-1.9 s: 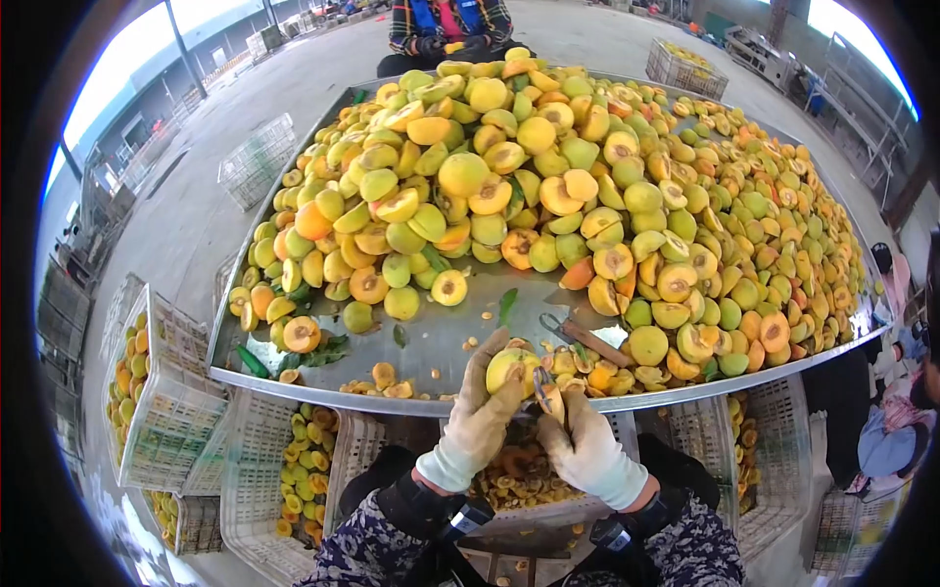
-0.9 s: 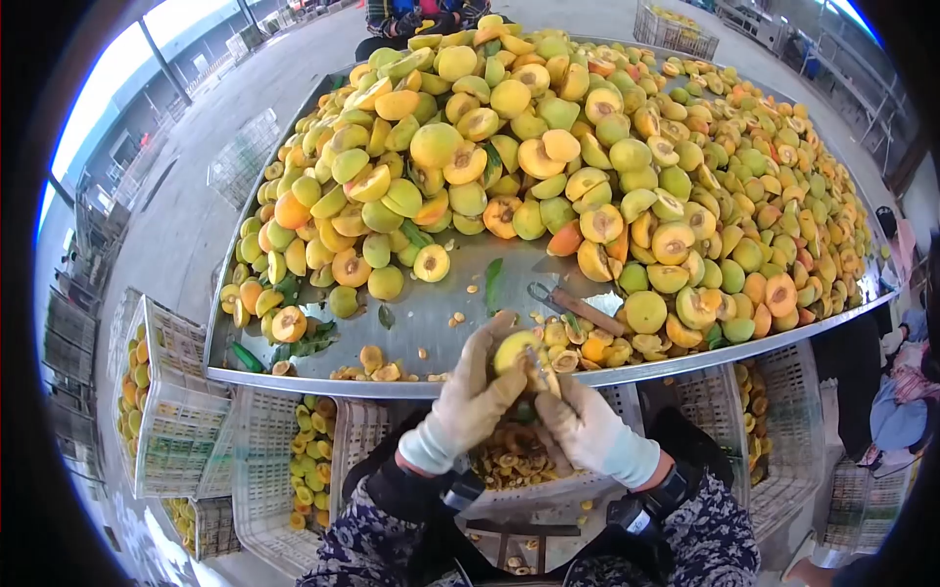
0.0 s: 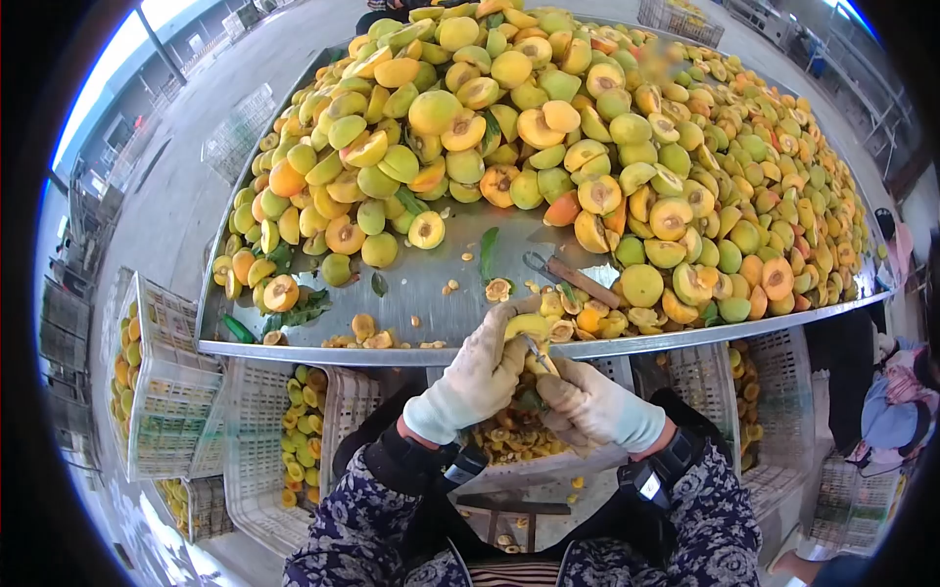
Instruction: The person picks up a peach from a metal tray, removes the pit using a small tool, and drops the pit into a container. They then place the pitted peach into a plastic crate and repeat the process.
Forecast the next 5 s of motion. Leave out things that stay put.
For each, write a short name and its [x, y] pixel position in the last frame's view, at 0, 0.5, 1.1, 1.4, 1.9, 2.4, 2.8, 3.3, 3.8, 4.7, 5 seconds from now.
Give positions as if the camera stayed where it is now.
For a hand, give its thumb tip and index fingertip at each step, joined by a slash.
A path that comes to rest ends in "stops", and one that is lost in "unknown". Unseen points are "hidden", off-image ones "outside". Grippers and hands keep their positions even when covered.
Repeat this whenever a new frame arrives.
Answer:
yellow-green peach half: [529, 329] [486, 345] hidden hidden hidden hidden hidden hidden hidden hidden hidden
large orange peach half: [280, 293] [280, 293] [280, 293] [297, 301] [431, 305] [474, 295] [495, 289] [494, 296] [506, 294] [523, 318] [528, 318]
small knife with light wooden handle: [542, 361] [562, 388] [522, 422] [516, 402] [508, 338] stops
loop pitting tool with dark brown handle: [576, 279] [576, 279] [576, 279] [576, 279] [551, 274] [546, 330] [524, 328] [529, 335] [541, 326] [546, 347] [546, 352]
left hand: [517, 343]/[530, 302] [460, 342]/[489, 301] [242, 326]/[236, 317] [297, 299]/[283, 284] [390, 302]/[424, 270] [477, 305]/[458, 251] [497, 307]/[479, 252] [502, 312]/[488, 263] [513, 317]/[490, 260] [520, 322]/[526, 294] [526, 322]/[526, 290]
right hand: [541, 378]/[524, 388] [589, 399]/[562, 426] [523, 438]/[542, 418] [514, 418]/[524, 398] [525, 299]/[535, 275] [528, 356]/[530, 351] [524, 354]/[534, 349] [526, 365]/[531, 352] [542, 356]/[552, 343] [539, 375]/[540, 377] [542, 376]/[545, 362]

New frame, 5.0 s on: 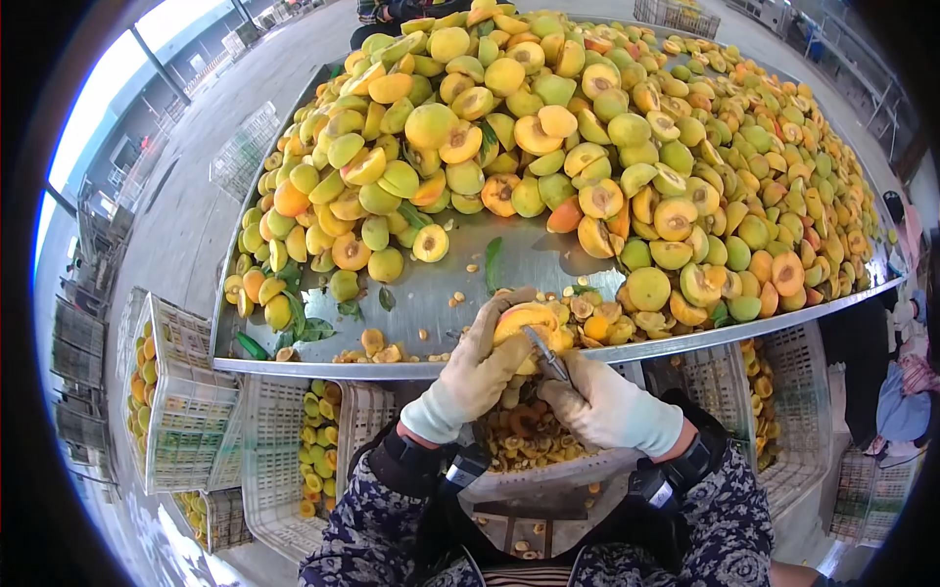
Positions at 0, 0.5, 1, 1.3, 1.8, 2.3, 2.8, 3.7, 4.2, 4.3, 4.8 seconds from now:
large orange peach half: [529, 330] [533, 332] [529, 348] [523, 352] [505, 341] [492, 333] [507, 327] [461, 328] [280, 445] [282, 460] hidden
small knife with light wooden handle: [495, 352] [495, 352] [495, 352] [495, 352] [495, 352] [495, 352] [495, 352] [495, 352] [495, 352] [495, 352] [548, 335]
loop pitting tool with dark brown handle: [552, 361] [560, 367] [559, 388] [558, 387] [544, 376] [541, 363] [539, 363] [606, 349] [598, 304] [592, 296] [592, 296]
left hand: [525, 334]/[527, 301] [533, 345]/[528, 296] [523, 361]/[521, 304] [516, 374]/[515, 306] [490, 356]/[489, 294] [484, 350]/[479, 293] [490, 340]/[497, 284] [426, 332]/[457, 283] [277, 440]/[272, 432] [279, 456]/[264, 452] [443, 238]/[430, 232]
right hand: [544, 388]/[549, 372] [550, 391]/[540, 401] [554, 409]/[544, 428] [546, 421]/[530, 434] [502, 426]/[504, 425] [506, 403]/[514, 394] [515, 400]/[515, 399] [581, 391]/[596, 376] [483, 349]/[489, 332] [486, 347]/[496, 331] [559, 356]/[566, 329]

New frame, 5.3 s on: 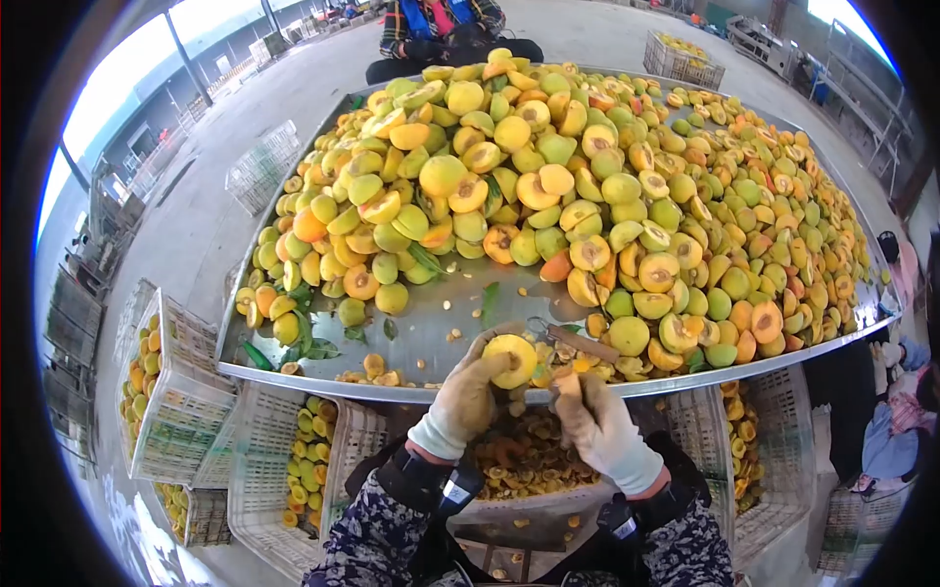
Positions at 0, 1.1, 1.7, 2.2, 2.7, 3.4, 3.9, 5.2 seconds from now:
small yellow peach half: [510, 361] [534, 364] [523, 352] [521, 360] [520, 360] [520, 374] [380, 483] [302, 457]
small knife with light wooden handle: [567, 386] [545, 383] [554, 379] [541, 378] [536, 383] hidden hidden hidden
left hand: [505, 355]/[512, 331] [520, 345]/[539, 339] [509, 370]/[525, 320] [526, 377]/[524, 335] [514, 374]/[509, 329] [518, 393]/[536, 354] [384, 502]/[382, 455] [305, 472]/[299, 416]
right hand: [555, 406]/[560, 390] [544, 406]/[560, 391] [543, 400]/[552, 397] [534, 401]/[547, 384] [527, 411]/[542, 393] [514, 423]/[510, 420] [478, 486]/[478, 442] [341, 518]/[345, 476]

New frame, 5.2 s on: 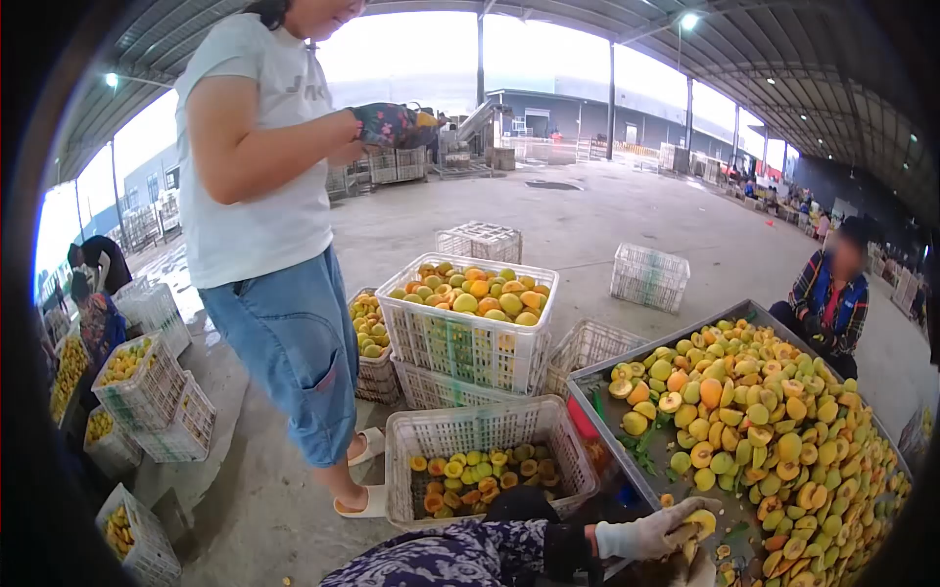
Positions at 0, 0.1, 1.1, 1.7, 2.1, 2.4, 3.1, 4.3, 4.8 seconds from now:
small yellow peach half: [701, 522] [692, 519] [752, 560] [745, 563] [744, 562] [743, 560] [738, 553] [738, 544] [724, 557]
small knife with light wooden handle: hidden hidden [749, 573] [738, 577] [729, 577] [735, 576] [723, 569] [741, 569] [725, 567]
left hand: [696, 529]/[716, 506] [689, 528]/[707, 502] [750, 561]/[761, 546] [737, 564]/[751, 548] [738, 561]/[754, 544] [738, 559]/[753, 543] [747, 534]/[747, 545] [744, 521]/[749, 531] [735, 530]/[736, 548]
right hand: [678, 560]/[688, 545] [674, 559]/[684, 545] [756, 576]/outside [729, 583]/outside outside [723, 586]/[730, 586] [713, 576]/[716, 580] [730, 575]/[734, 577] [715, 580]/[726, 579]

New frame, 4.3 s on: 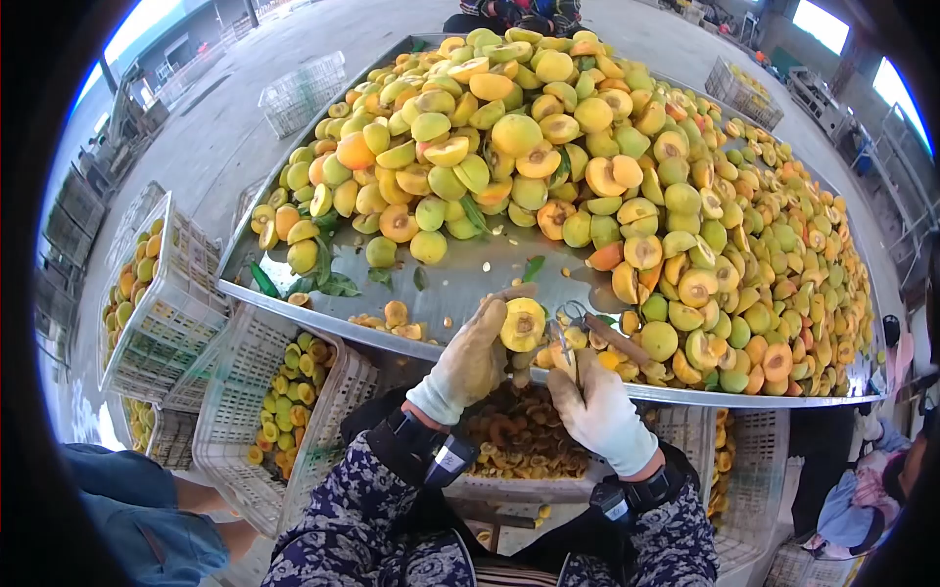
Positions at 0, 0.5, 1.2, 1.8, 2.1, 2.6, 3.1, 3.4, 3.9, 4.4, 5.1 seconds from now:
small yellow peach half: [521, 324] [525, 345] [523, 352] [537, 341] [539, 340] [526, 328] [501, 323] [495, 318] [520, 336] [532, 341] [299, 329]
small knife with light wooden handle: [564, 357] [537, 362] [536, 370] [538, 364] [545, 357] [632, 293] [625, 314] [620, 326] stops
loop pitting tool with dark brown handle: [608, 333] [608, 333] [608, 333] [608, 333] [608, 333] [608, 333] [587, 322] [548, 358] [529, 368] [528, 380] [556, 358]
left hand: [492, 293]/[530, 289] [499, 304]/[537, 316] [525, 357]/[529, 322] [528, 329]/[541, 321] [528, 314]/[543, 320] [500, 293]/[534, 297] [473, 292]/[513, 289] [465, 286]/[504, 280] [505, 322]/[525, 309] [512, 339]/[531, 314] [297, 340]/[296, 291]
right hand: [550, 379]/[567, 371] [541, 388]/[557, 374] [537, 394]/[549, 383] [541, 398]/[558, 376] [547, 389]/[558, 373] [630, 312]/[645, 291] [598, 332]/[605, 309] [545, 370]/[552, 339] [534, 385]/[545, 368] [529, 397]/[542, 379] [554, 379]/[562, 366]

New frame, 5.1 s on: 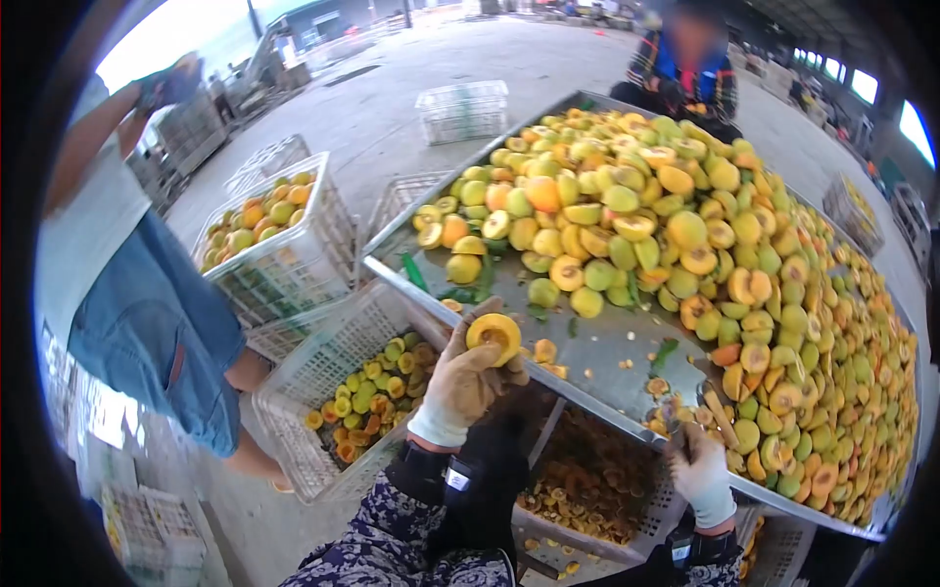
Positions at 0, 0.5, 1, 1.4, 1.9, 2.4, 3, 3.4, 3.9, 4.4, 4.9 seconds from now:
golden yellow peach half: [464, 269] [464, 269] [466, 278] [512, 275] [674, 385] [668, 390] [658, 405] [667, 393] [668, 397] [676, 397] [645, 397]
small knife with light wooden handle: [718, 412] [718, 395] [707, 399] [709, 422] [717, 424] [688, 411] [669, 423] [673, 415] [673, 421] [682, 425] [690, 443]
loop pitting tool with dark brown handle: [676, 427] [647, 413] [647, 413] [647, 413] hidden hidden hidden hidden hidden hidden hidden
left hand: [494, 348]/[496, 305] [412, 298]/[405, 284] [465, 265]/[452, 251] [527, 270]/[528, 264] [684, 381]/[685, 367] [675, 363]/[685, 361] [661, 400]/[681, 378] [663, 401]/[681, 371] [668, 401]/[681, 368] [677, 408]/[688, 377] [640, 390]/[652, 364]
right hand: [672, 443]/[680, 434] [711, 409]/[722, 397] [698, 418]/[709, 402] [694, 439]/[699, 422] [716, 436]/[704, 433] [692, 422]/[675, 431] [670, 434]/[665, 417] [676, 423]/[660, 416] [681, 426]/[659, 451] [698, 433]/[664, 454] [697, 464]/[661, 474]

